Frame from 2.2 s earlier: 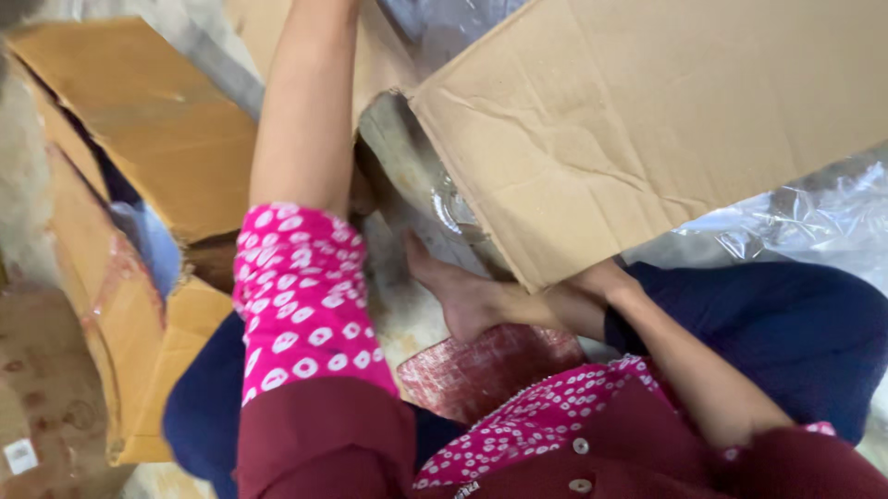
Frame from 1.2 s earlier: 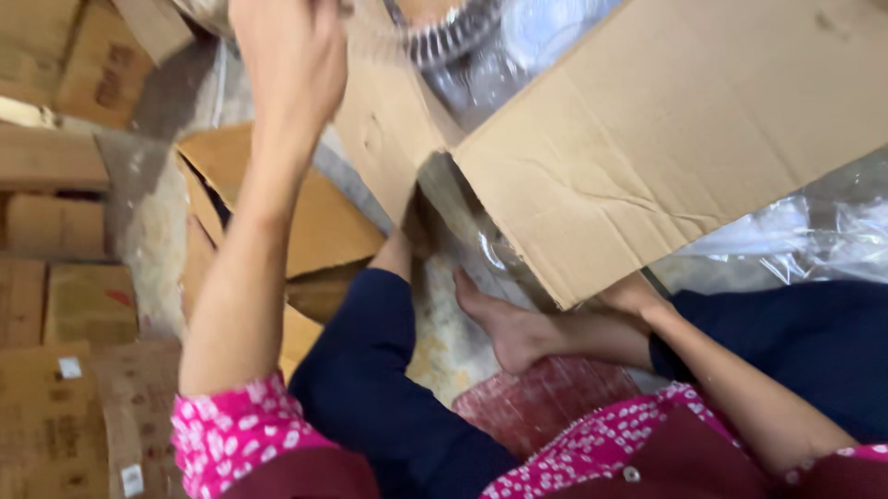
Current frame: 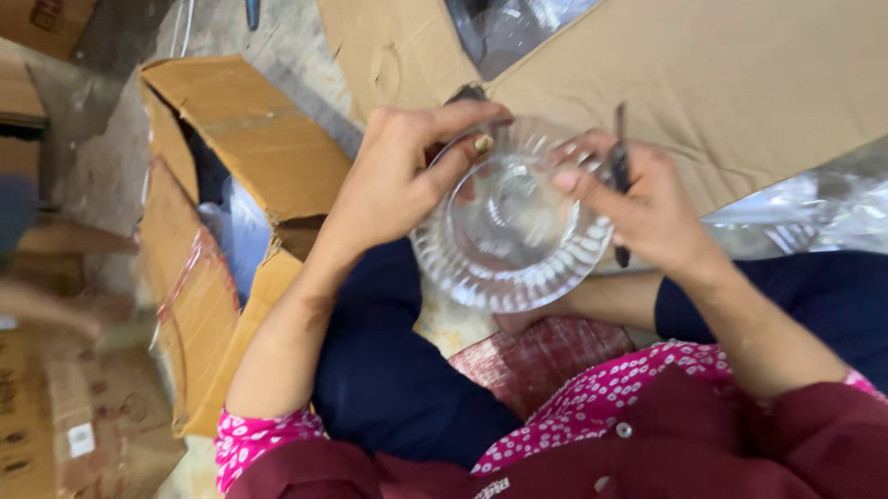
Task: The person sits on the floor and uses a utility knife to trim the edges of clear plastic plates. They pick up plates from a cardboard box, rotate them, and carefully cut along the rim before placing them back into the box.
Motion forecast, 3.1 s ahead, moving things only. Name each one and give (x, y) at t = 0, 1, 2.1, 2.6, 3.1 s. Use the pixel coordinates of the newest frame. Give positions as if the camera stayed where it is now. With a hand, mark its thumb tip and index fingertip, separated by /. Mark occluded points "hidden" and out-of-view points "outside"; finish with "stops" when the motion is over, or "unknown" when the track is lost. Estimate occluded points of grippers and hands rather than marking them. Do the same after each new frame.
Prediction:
black-handled utility knife: (620, 180) (606, 192) (619, 192) (570, 212) (550, 299)
small clear plastic plate: (511, 215) (512, 165) (487, 169) (457, 196) (495, 222)
left hand: (470, 143)/(496, 106) (425, 83)/(468, 85) (458, 120)/(473, 112) (440, 153)/(457, 144) (454, 161)/(443, 164)
right hand: (561, 176)/(554, 161) (569, 156)/(549, 145) (594, 141)/(535, 132) (529, 199)/(501, 170) (513, 237)/(506, 242)

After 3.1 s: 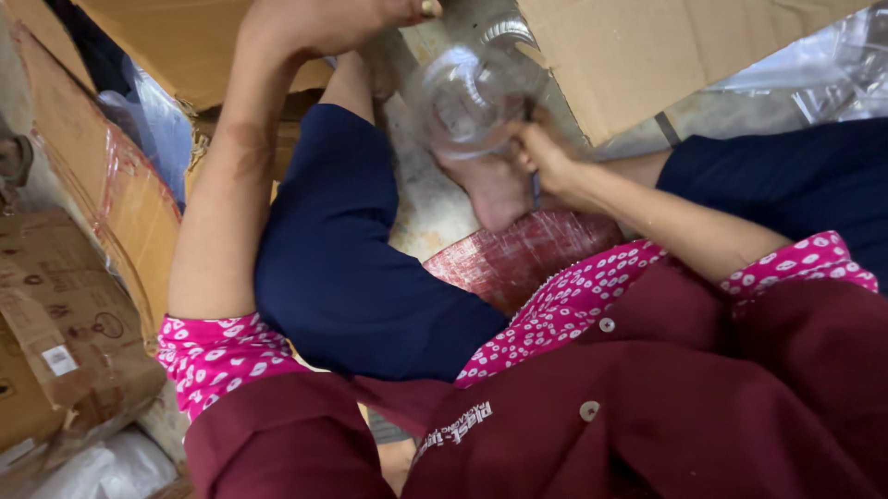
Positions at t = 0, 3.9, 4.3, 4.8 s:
black-handled utility knife: (536, 187) (555, 217) outside outside
small clear plastic plate: (475, 97) (511, 78) stops
left hand: (420, 12)/(406, 19) outside (551, 3)/outside (590, 6)/outside
right hand: (495, 116)/(487, 122) (560, 232)/(546, 228) outside outside

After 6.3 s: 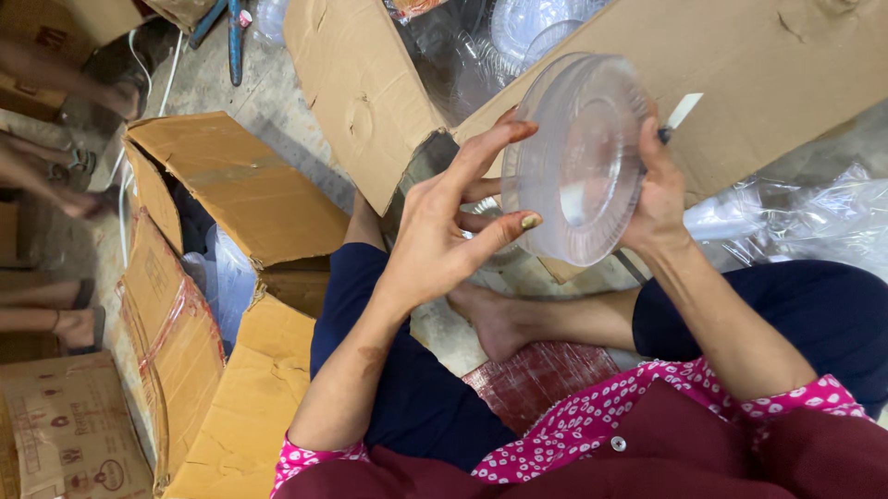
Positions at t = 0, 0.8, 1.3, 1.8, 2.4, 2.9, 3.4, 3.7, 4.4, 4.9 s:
black-handled utility knife: (666, 133) (688, 152) (684, 136) (642, 151) (631, 145) (629, 149) (627, 152) (653, 143) (661, 127) (658, 127)
stack of clear plastic plates: (577, 159) (563, 159) (500, 133) (529, 179) (532, 195) (540, 198) (546, 186) (558, 152) (553, 172) (561, 172)
left hand: (528, 221)/(519, 126) (528, 197)/(518, 178) (393, 168)/(369, 99) (456, 185)/(466, 158) (498, 211)/(483, 176) (484, 215)/(472, 145) (489, 199)/(496, 180) (485, 177)/(491, 144) (514, 184)/(517, 162) (523, 183)/(521, 156)
right hand: (653, 124)/(611, 99) (672, 134)/(642, 90) (657, 105)/(644, 103) (626, 126)/(603, 138) (621, 130)/(583, 139) (600, 153)/(571, 151) (600, 137)/(586, 140) (612, 125)/(624, 113) (629, 121)/(621, 130) (625, 123)/(603, 121)

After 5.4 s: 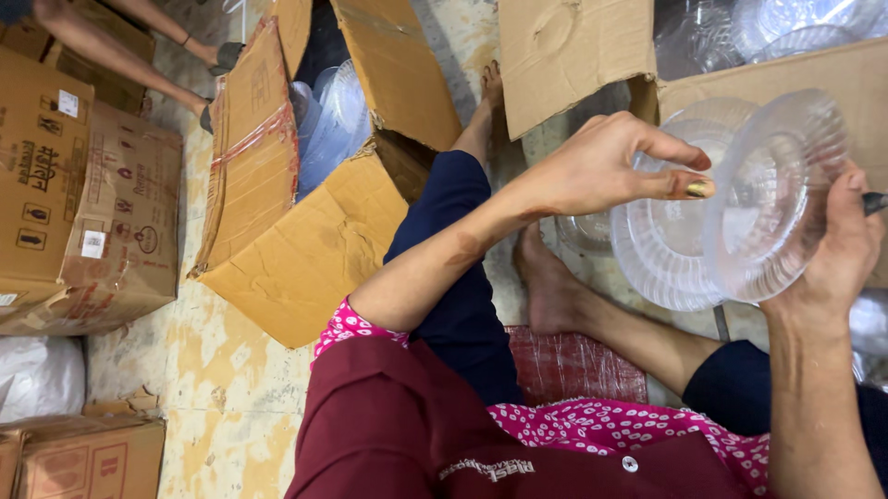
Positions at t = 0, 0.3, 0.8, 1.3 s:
left hand: (693, 194)/(701, 169) (681, 186)/(702, 160) (674, 188)/(690, 158) (670, 194)/(686, 158)
right hand: (852, 189)/(807, 167) (867, 181)/(805, 153) (873, 182)/(813, 145) (879, 186)/(826, 145)

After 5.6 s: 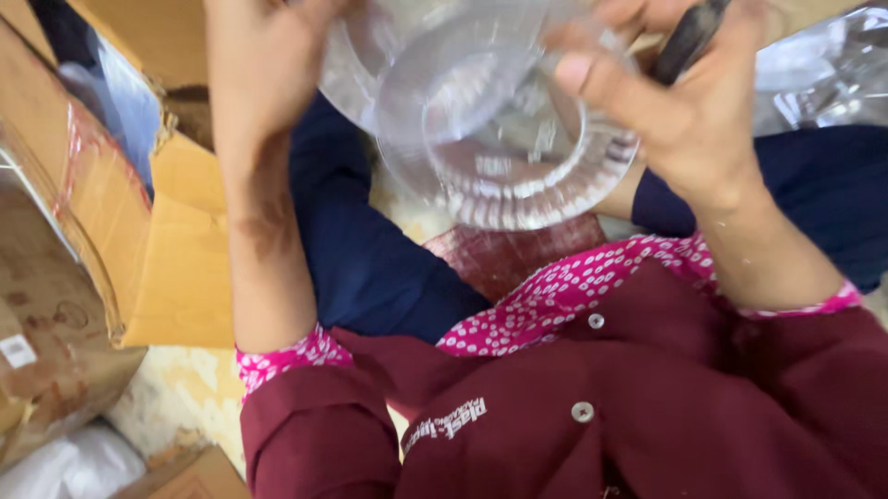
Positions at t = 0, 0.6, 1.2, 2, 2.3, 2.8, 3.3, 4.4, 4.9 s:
black-handled utility knife: hidden (718, 8) (741, 20) outside outside outside outside outside (692, 16)
stack of clear plastic plates: (479, 97) (489, 35) (485, 15) (452, 33) (485, 23) (500, 7) outside (515, 3) outside
right hand: (570, 79)/(568, 51) outside (647, 5)/outside outside outside outside outside outside (658, 16)/(679, 1)

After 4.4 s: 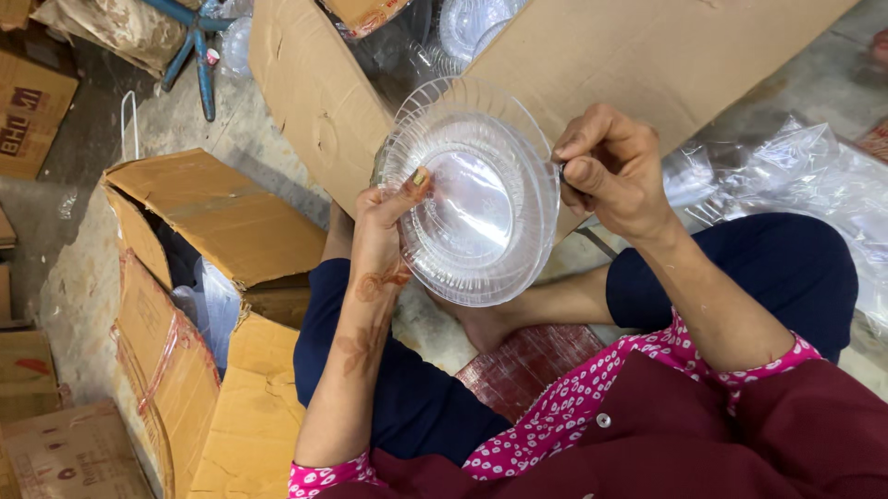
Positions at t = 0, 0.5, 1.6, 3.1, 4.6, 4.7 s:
black-handled utility knife: (563, 169) (563, 181) (545, 180) (567, 160) (595, 165) (593, 165)
stack of clear plastic plates: (469, 194) (449, 182) (452, 162) (463, 148) (422, 146) (422, 149)
left hand: (418, 176)/(430, 186) (396, 172)/(409, 172) (391, 166)/(404, 150) (403, 145)/(416, 133) (360, 154)/(392, 159) (360, 154)/(389, 174)
right hand: (576, 165)/(570, 159) (543, 185)/(554, 176) (543, 184)/(555, 174) (576, 163)/(584, 152) (527, 157)/(539, 142) (526, 156)/(538, 144)

